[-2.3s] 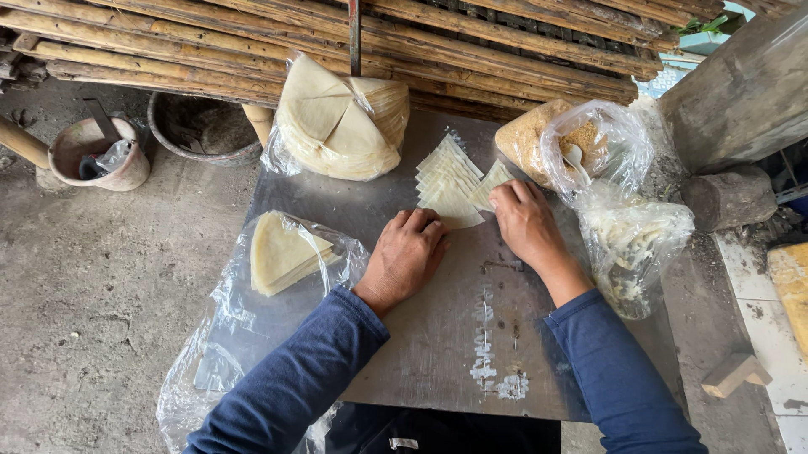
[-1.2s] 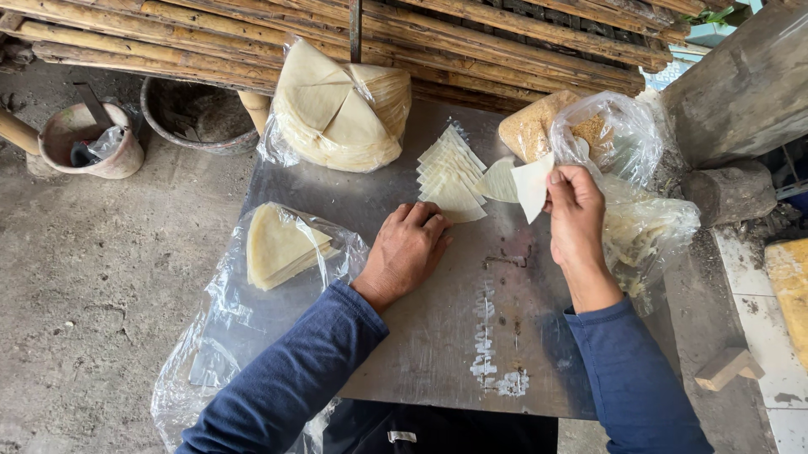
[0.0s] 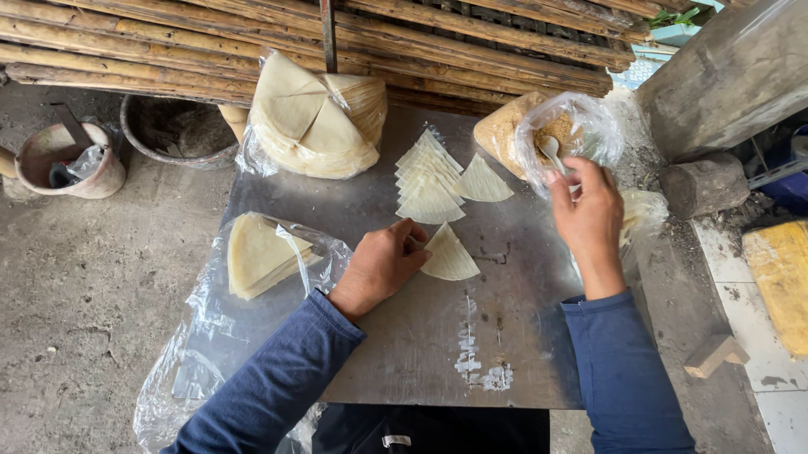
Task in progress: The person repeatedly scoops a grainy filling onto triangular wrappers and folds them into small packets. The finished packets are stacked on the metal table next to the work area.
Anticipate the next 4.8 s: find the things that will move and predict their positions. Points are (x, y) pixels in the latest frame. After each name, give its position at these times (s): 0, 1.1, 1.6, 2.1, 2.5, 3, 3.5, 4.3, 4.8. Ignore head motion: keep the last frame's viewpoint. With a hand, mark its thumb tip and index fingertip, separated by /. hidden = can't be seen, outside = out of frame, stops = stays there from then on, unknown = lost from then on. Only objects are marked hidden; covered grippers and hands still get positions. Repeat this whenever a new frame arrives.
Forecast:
white plastic spoon: (554, 155) (560, 149) (584, 149) (481, 249) (460, 257) (459, 263) (457, 263) (576, 164) (567, 169)
left hand: (425, 256)/(419, 238) (425, 257)/(422, 242) (419, 258)/(415, 244) (412, 259)/(409, 252) (411, 259)/(409, 254) (409, 259)/(408, 250) (409, 254)/(407, 249) (416, 244)/(417, 231) (424, 247)/(427, 233)
right hand: (552, 175)/(567, 162) (584, 162)/(578, 153) (620, 172)/(615, 164) (524, 254)/(514, 248) (505, 265)/(497, 257) (495, 281)/(487, 273) (490, 283)/(482, 275) (605, 177)/(599, 162) (473, 279)/(468, 266)

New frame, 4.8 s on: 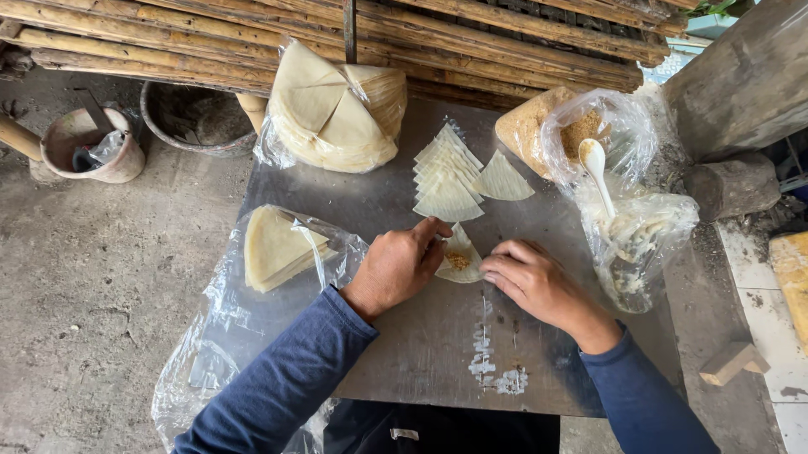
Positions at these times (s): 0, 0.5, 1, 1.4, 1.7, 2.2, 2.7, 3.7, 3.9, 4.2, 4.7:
left hand: (440, 246)/(444, 231) (444, 257)/(451, 238) (443, 258)/(444, 244) (446, 261)/(450, 253) (445, 260)/(453, 248) (448, 260)/(447, 247) (448, 263)/(449, 255) (445, 270)/(453, 255) (446, 258)/(449, 248) (448, 248)/(447, 235) (446, 247)/(447, 238)
right hand: (489, 280)/(484, 266) (483, 277)/(481, 269) (485, 283)/(487, 269) (480, 273)/(484, 272) (480, 270)/(482, 264) (469, 270)/(469, 254) (458, 276)/(461, 268) (463, 265)/(462, 256) (466, 257)/(465, 250) (463, 251)/(464, 243) (464, 256)/(461, 249)

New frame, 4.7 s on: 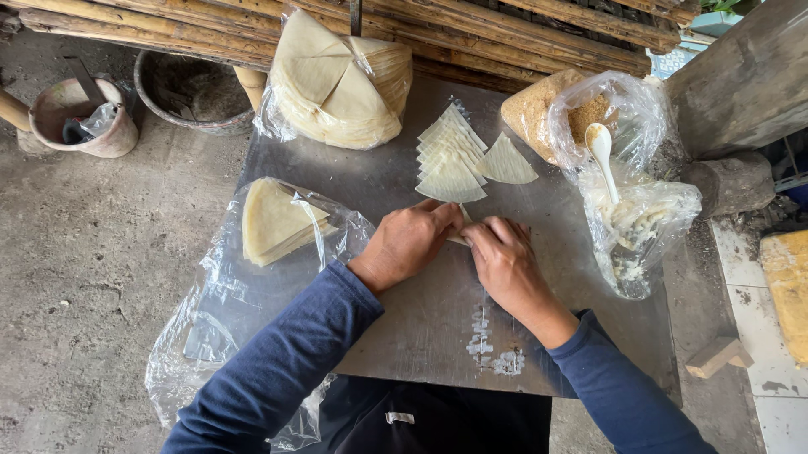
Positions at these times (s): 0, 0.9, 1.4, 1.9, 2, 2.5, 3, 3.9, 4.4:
left hand: (452, 232)/(453, 223) (449, 232)/(451, 221) (454, 226)/(455, 215) (456, 222)/(454, 214) (455, 222)/(450, 213) (455, 220)/(451, 212) (448, 216)/(452, 205) (434, 228)/(446, 205) (429, 218)/(442, 192)
right hand: (469, 242)/(467, 235) (461, 242)/(465, 236) (465, 237)/(465, 230) (463, 233)/(467, 227) (463, 230)/(466, 227) (464, 228)/(467, 220) (470, 224)/(471, 214) (453, 252)/(460, 211) (443, 277)/(460, 229)

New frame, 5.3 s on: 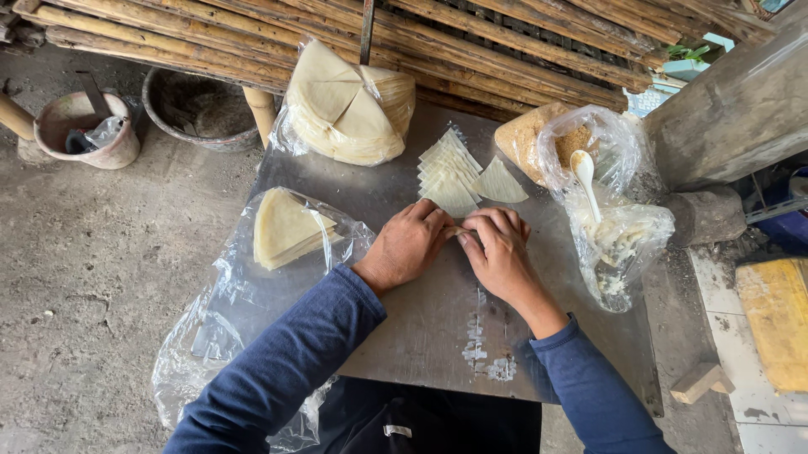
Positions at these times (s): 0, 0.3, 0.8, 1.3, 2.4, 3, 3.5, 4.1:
white plastic spoon: (586, 180) (586, 180) (586, 180) (586, 180) (586, 180) (593, 173) (592, 154) (600, 157)
triangular pastry wrapper: (457, 231) (491, 254) (421, 383) hidden hidden hidden hidden hidden
triangular pastry wrapper: (500, 184) (500, 184) (500, 184) (500, 184) (464, 244) (463, 266) stops
left hand: (453, 234)/(448, 223) (441, 208)/(442, 203) (440, 199)/(439, 194) (440, 201)/(436, 198) (443, 219)/(439, 214) (442, 265)/(427, 250) stops
right hand: (461, 238)/(465, 226) (503, 266)/(497, 256) (433, 387)/(435, 389) outside/(428, 453) (465, 264)/(470, 265) (592, 193)/(608, 180) (601, 165)/(605, 159) (615, 165)/(613, 166)

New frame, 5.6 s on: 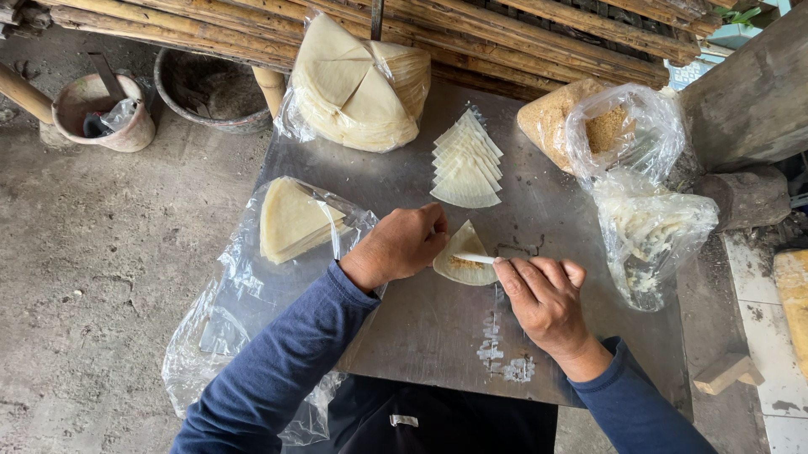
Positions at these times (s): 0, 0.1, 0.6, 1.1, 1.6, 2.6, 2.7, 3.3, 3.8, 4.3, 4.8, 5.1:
white plastic spoon: (478, 259) (478, 258) (613, 178) (602, 145) stops
triangular pastry wrapper: (466, 257) (466, 258) (466, 259) (469, 260) (464, 256) (459, 255) (460, 253) (458, 246) (462, 244) stops
left hand: (442, 236)/(439, 231) (443, 234)/(438, 232) (445, 236)/(442, 231) (447, 241)/(451, 231) (446, 255)/(451, 241) (449, 259)/(450, 251) (448, 260)/(450, 256) (448, 276)/(455, 256) (453, 255)/(456, 249) (456, 239)/(452, 229) (456, 249)/(451, 241) (445, 249)/(447, 239)
right hand: (505, 273)/(497, 258) (504, 275)/(495, 258) (640, 203)/(639, 191) (510, 273)/(507, 251) (492, 278)/(485, 266) (468, 272)/(471, 260) (469, 273)/(467, 263) (469, 273)/(465, 257) (472, 255)/(470, 249) (469, 251)/(469, 244) (464, 252)/(465, 247) (461, 258)/(466, 251)

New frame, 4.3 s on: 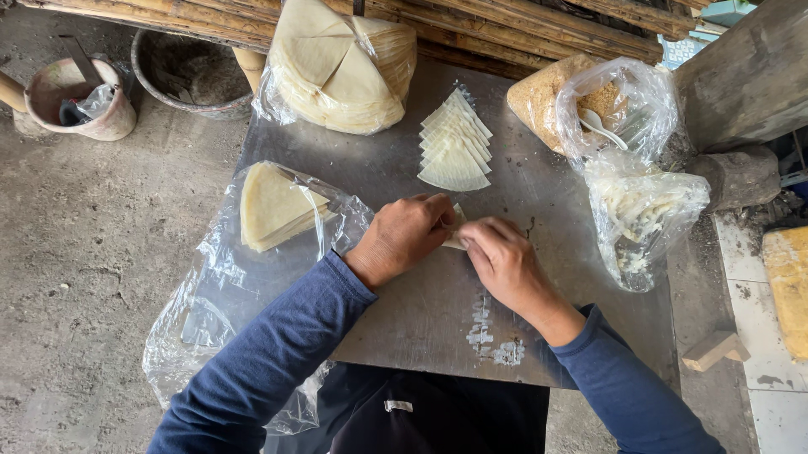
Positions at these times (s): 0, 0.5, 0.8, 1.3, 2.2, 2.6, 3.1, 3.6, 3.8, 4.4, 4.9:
triangular pastry wrapper: (456, 233) (456, 229) (454, 229) (456, 226) (452, 227) (455, 223) (462, 220) (459, 228) (452, 218) (458, 218) (466, 217)
left hand: (449, 228)/(445, 218) (450, 239)/(444, 231) (438, 239)/(440, 229) (446, 223)/(444, 217) (445, 222)/(445, 208) (448, 222)/(445, 211) (450, 222)/(450, 208) (442, 231)/(455, 224) (438, 212)/(445, 194) (437, 217)/(448, 197) (443, 221)/(453, 202)
right hand: (463, 240)/(463, 234) (457, 241)/(458, 236) (455, 248)/(459, 240) (454, 241)/(457, 234) (458, 235)/(460, 230) (461, 228)/(462, 220) (463, 227)/(465, 216) (464, 251)/(465, 222) (451, 245)/(462, 203) (454, 243)/(465, 197) (467, 229)/(469, 211)

